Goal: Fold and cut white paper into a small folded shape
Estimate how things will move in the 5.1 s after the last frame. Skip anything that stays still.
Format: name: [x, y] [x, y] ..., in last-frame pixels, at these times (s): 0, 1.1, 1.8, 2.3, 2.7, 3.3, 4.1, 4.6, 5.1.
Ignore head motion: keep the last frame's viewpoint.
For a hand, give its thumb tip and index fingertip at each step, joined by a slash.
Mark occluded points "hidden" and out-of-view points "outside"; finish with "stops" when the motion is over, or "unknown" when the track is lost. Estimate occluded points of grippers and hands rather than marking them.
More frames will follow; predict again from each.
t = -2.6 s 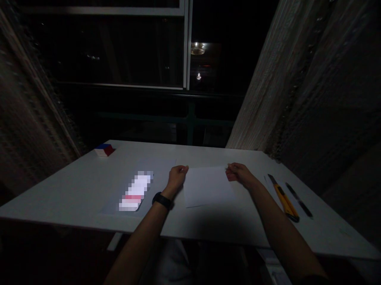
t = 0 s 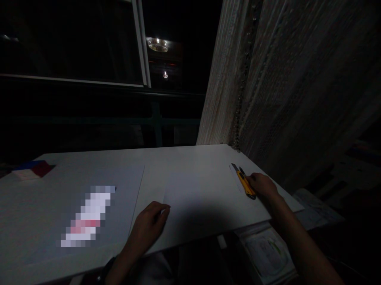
folded white paper sheet: [195, 199] [195, 199] [195, 199] [195, 199] [195, 199] [195, 199] [195, 199] [183, 200] [185, 196]
yellow utility knife: [245, 183] [251, 167] [251, 171] [246, 173] [240, 178] [238, 176] [235, 167] [198, 181] [194, 177]
left hand: [169, 210]/[172, 211] [172, 246]/[183, 223] [173, 243]/[183, 222] [173, 243]/[182, 221] [172, 242]/[183, 222] [171, 243]/[182, 222] [169, 242]/[183, 223] [193, 233]/[194, 216] [189, 218]/[181, 197]
right hand: [246, 177]/[249, 182] [248, 170]/[252, 175] [247, 177]/[254, 178] [242, 177]/[251, 180] [236, 179]/[249, 178] [237, 179]/[246, 174] [232, 170]/[240, 171] [196, 185]/[200, 188] [199, 189]/[201, 181]

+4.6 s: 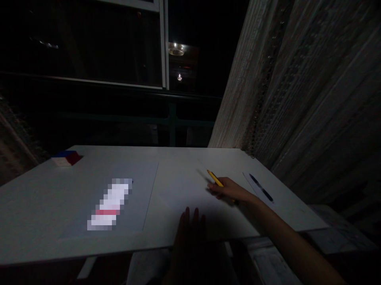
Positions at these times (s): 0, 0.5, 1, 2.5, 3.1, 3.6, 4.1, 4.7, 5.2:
folded white paper sheet: [195, 199] [197, 196] [196, 196] [196, 196] [196, 196] [196, 196] [196, 196] [196, 196] [193, 190]
yellow utility knife: [218, 182] [213, 177] [208, 167] [242, 195] [244, 209] [232, 214] [225, 216] [205, 222] [209, 220]
left hand: [203, 234]/[204, 217] [200, 219]/[192, 197] [186, 228]/[188, 205] [200, 227]/[200, 210] [198, 227]/[200, 209] [198, 227]/[201, 209] [182, 214]/[187, 199] [170, 212]/[183, 199] [170, 212]/[183, 200]
right hand: [209, 186]/[212, 191] [211, 191]/[213, 183] [201, 172]/[204, 171] [230, 193]/[230, 189] [231, 207]/[229, 199] [222, 215]/[217, 204] [217, 219]/[210, 207] [203, 230]/[194, 215] unknown

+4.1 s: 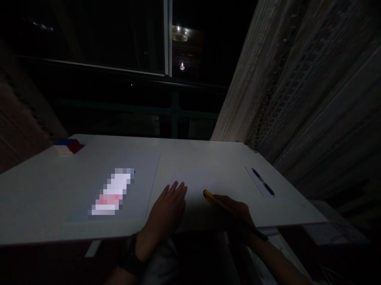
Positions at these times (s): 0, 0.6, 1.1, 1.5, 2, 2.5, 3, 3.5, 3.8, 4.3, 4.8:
yellow utility knife: [226, 207] [206, 212] [210, 210] [213, 209] [233, 200] [253, 192] [235, 191] [217, 177] [219, 170] [216, 172] [230, 172]
left hand: [183, 204]/[189, 190] [171, 201]/[185, 190] [172, 202]/[184, 191] [177, 201]/[184, 190] [168, 203]/[184, 190] [199, 201]/[202, 188] stops
right hand: [218, 210]/[211, 198] [204, 219]/[195, 205] unknown

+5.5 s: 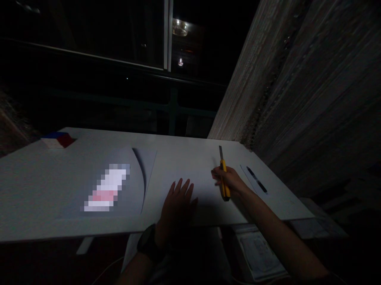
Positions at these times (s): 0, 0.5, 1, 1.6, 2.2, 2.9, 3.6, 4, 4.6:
folded white paper sheet: [190, 189] [191, 190] [193, 190] [197, 200] [195, 186] stops
yellow utility knife: [224, 176] [225, 173] [226, 182] [225, 182] [243, 193] [226, 186] [227, 188] [227, 192] [227, 199]
left hand: [195, 200]/[194, 186] [195, 200]/[193, 185] [188, 188]/[189, 168] [192, 183]/[190, 183] [194, 172]/[198, 169] [197, 169]/[199, 166] [203, 198]/[208, 185] [202, 189]/[206, 179] [206, 193]/[209, 182]
right hand: [215, 169]/[215, 171] [212, 176]/[215, 174] [212, 187]/[216, 178] [209, 188]/[214, 183] [231, 187]/[233, 188] [219, 189]/[214, 183] [225, 191]/[223, 182] [230, 194]/[225, 188] [229, 202]/[223, 195]

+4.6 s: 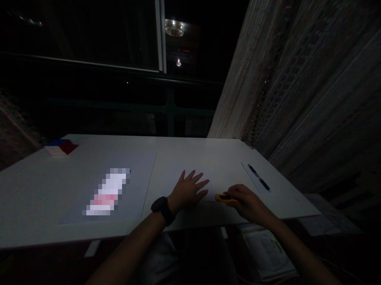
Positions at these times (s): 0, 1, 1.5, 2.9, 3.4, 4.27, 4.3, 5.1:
yellow utility knife: [227, 198] [226, 198] [226, 199] [221, 206] [219, 204] [216, 204] [216, 205] [211, 205]
left hand: [206, 194]/[209, 181] [207, 195]/[208, 179] [208, 197]/[207, 180] [205, 192]/[208, 179] [205, 190]/[207, 177] [190, 191]/[192, 177] [190, 191]/[192, 177] unknown
right hand: [230, 202]/[224, 195] [225, 202]/[220, 195] [226, 203]/[221, 195] [222, 212]/[219, 206] [219, 210]/[215, 203] [219, 211]/[214, 203] [219, 210]/[214, 203] [214, 212]/[208, 204]

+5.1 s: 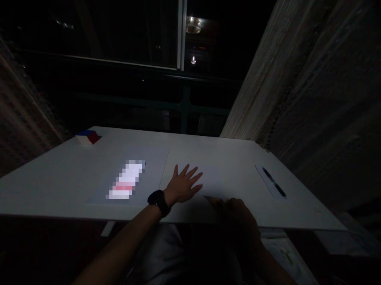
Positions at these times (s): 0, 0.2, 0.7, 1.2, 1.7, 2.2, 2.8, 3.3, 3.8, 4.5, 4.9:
yellow utility knife: [221, 203] [218, 203] [214, 203] [217, 203] [212, 204] [205, 203] [204, 203] [205, 203] [202, 202] [198, 204] [194, 211]
right hand: [223, 211]/[217, 202] [220, 212]/[215, 202] [216, 212]/[211, 203] [220, 208]/[215, 201] [215, 212]/[209, 203] [205, 213]/[202, 202] [206, 212]/[203, 203] [208, 212]/[203, 202] [204, 212]/[202, 201] [196, 216]/[197, 203] [194, 222]/[192, 211]

